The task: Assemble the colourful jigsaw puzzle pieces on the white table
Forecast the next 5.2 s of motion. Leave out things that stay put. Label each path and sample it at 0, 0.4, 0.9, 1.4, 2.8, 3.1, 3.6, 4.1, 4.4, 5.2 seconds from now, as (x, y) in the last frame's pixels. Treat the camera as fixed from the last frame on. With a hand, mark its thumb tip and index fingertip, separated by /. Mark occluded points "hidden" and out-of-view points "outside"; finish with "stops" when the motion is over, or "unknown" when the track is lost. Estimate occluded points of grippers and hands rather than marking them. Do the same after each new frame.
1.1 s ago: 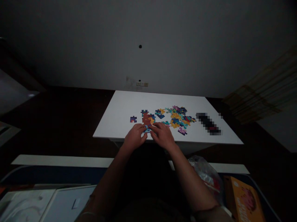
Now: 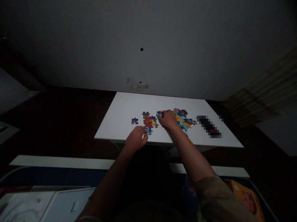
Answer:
teal and navy puzzle piece: (159, 114) (157, 112) (154, 108) stops
right hand: (158, 115)/(163, 114) (160, 112)/(160, 111) (162, 112)/(163, 112) (166, 118)/(163, 116) (171, 120)/(168, 121) (170, 120)/(166, 119) (173, 115)/(173, 110) (184, 116)/(180, 114) (184, 120)/(182, 119) (178, 116)/(180, 115)

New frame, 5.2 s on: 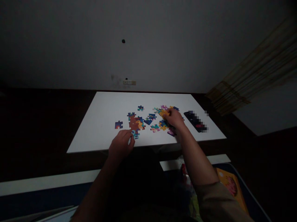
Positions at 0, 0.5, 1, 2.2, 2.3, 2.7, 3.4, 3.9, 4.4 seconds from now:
yellow puzzle piece: (164, 113) (157, 121) hidden hidden hidden hidden hidden hidden hidden
dark blue puzzle piece: (175, 109) (175, 109) (175, 109) (153, 111) (158, 108) hidden hidden hidden hidden
blue and orange puzzle piece: hidden hidden hidden hidden hidden (154, 114) (137, 113) (136, 113) (136, 117)
right hand: (165, 115)/(167, 113) (161, 121)/(156, 122) (166, 122)/(162, 123) (155, 112)/(155, 111) (159, 110)/(159, 108) (153, 118)/(153, 114) (136, 114)/(137, 112) (135, 116)/(134, 114) (137, 116)/(134, 117)

